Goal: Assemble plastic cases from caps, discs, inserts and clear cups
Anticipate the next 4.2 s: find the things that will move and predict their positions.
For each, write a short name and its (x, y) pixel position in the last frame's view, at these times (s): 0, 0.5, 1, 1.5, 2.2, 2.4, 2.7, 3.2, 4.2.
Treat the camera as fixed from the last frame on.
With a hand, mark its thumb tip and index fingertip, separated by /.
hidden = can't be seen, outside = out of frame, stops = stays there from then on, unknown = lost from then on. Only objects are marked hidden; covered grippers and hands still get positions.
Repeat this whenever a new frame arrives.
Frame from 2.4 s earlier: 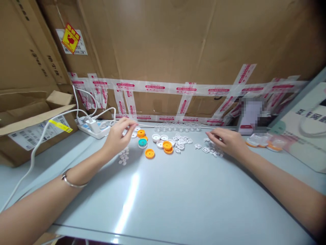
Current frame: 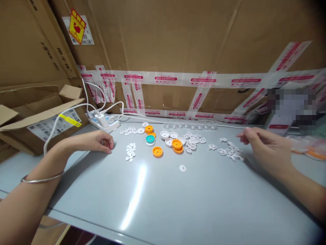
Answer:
teal cap: (150, 139) (150, 139) (149, 140) (180, 159) (183, 168) (181, 166) (180, 167) (179, 166) (181, 164)
left hand: (110, 152)/(110, 151) (111, 152)/(110, 153) (110, 150)/(110, 153) (111, 150)/(111, 153) (133, 144)/(133, 144) (169, 162)/(170, 165) (177, 163)/(178, 165) (177, 164)/(179, 166) (174, 167)/(182, 165)
right hand: (244, 131)/(239, 138) (231, 134)/(228, 141) (154, 140)/(151, 142) (193, 159)/(186, 164) (186, 174)/(184, 160) (182, 172)/(181, 159) (180, 172)/(179, 157) (180, 172)/(180, 159) (184, 169)/(181, 165)

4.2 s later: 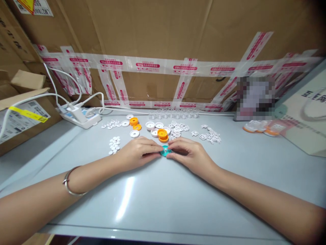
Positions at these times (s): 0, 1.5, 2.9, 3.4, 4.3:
left hand: (159, 155)/(166, 152) (157, 151)/(163, 148) (124, 146)/(128, 149) (124, 145)/(129, 148) (160, 152)/(163, 154)

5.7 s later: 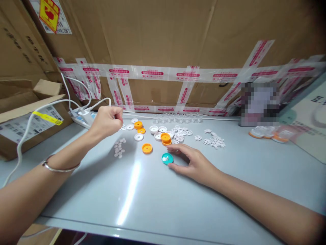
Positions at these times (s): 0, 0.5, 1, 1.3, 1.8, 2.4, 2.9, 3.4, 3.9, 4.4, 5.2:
small white disc: hidden hidden (168, 153) (171, 154) (169, 157) (169, 159) (169, 158) (170, 158) stops
orange cap: (166, 137) (166, 137) (166, 137) (166, 137) (166, 137) (166, 137) (166, 137) (165, 137) (161, 151) (153, 143) (158, 142)
left hand: (117, 123)/(119, 124) (122, 140)/(122, 141) (164, 151)/(165, 153) (167, 158)/(171, 157) (163, 163)/(166, 163) (161, 162)/(165, 164) (160, 155)/(164, 156) (168, 140)/(170, 133) (161, 152)/(167, 146) (158, 146)/(160, 141) (160, 141)/(167, 133)
right hand: (171, 165)/(167, 150) (172, 162)/(168, 150) (175, 162)/(171, 156) (176, 157)/(171, 156) (176, 159)/(170, 160) (176, 162)/(169, 162) (177, 155)/(171, 153) (172, 166)/(168, 154) stops

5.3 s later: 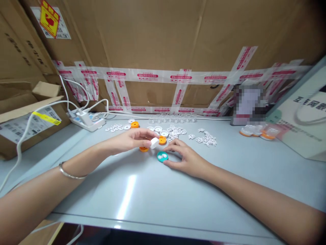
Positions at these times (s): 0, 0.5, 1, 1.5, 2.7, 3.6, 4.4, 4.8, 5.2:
teal cap: (162, 157) (163, 158) (164, 159) hidden (164, 160) (168, 149) (168, 150) (166, 153) (164, 157)
white cap: (154, 143) (157, 152) (158, 152) (160, 153) (163, 157) (164, 146) (165, 150) (161, 156) (160, 156)
left hand: (153, 143)/(159, 137) (159, 150)/(161, 152) (161, 150)/(161, 155) (161, 152)/(166, 153) (163, 161)/(165, 160) (163, 152)/(166, 140) (161, 154)/(168, 147) (160, 162)/(166, 154) (160, 163)/(166, 147)

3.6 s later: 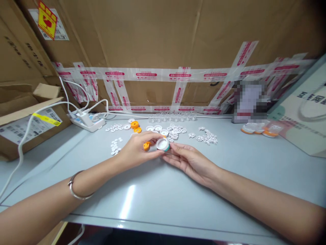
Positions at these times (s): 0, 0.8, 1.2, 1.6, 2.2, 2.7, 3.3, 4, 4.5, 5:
teal cap: (166, 148) (166, 149) (164, 152) (162, 155) (159, 160) stops
white cap: (162, 145) (163, 149) (159, 155) stops
white slotted insert: (192, 135) (192, 135) (192, 135) (192, 135) (190, 134) (163, 146) (152, 137) (156, 137) (156, 146) (155, 148)
white spoked insert: hidden hidden hidden hidden hidden hidden hidden (172, 137) (163, 147) (162, 146)
left hand: (162, 151)/(165, 139) (160, 153)/(167, 146) (159, 161)/(165, 153) (159, 162)/(166, 146) (157, 152)/(161, 143) (160, 152)/(162, 145) (154, 140)/(153, 135) (154, 142)/(155, 137) (158, 151)/(163, 145) (158, 151)/(160, 148)
right hand: (170, 144)/(164, 145) (168, 145)/(163, 146) (162, 155)/(160, 159) (188, 124)/(189, 127) (188, 134)/(193, 134) (160, 149)/(159, 144) (175, 139)/(173, 141) (175, 138)/(176, 137) (168, 152)/(169, 139) (165, 149)/(168, 137)

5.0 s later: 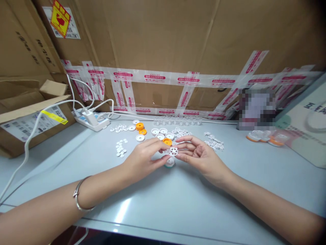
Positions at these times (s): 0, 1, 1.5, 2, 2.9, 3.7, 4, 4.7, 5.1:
white spoked insert: (173, 151) (173, 152) (173, 152) (175, 155) (189, 141) (175, 154) (173, 152) (172, 156) (174, 156)
white slotted insert: hidden hidden hidden hidden hidden (170, 147) (167, 147) (168, 155) hidden
left hand: (169, 156)/(171, 153) (169, 157)/(167, 155) (169, 157)/(168, 155) (171, 160)/(169, 160) (174, 146)/(177, 149) (172, 152)/(174, 146) (169, 151)/(175, 146) (171, 158)/(177, 154) (173, 162)/(180, 155)
right hand: (177, 155)/(178, 142) (176, 154)/(176, 147) (176, 154)/(176, 147) (174, 155)/(180, 151) (190, 137)/(191, 132) (178, 152)/(176, 149) (176, 155)/(171, 147) (176, 157)/(174, 144) (174, 157)/(176, 147)

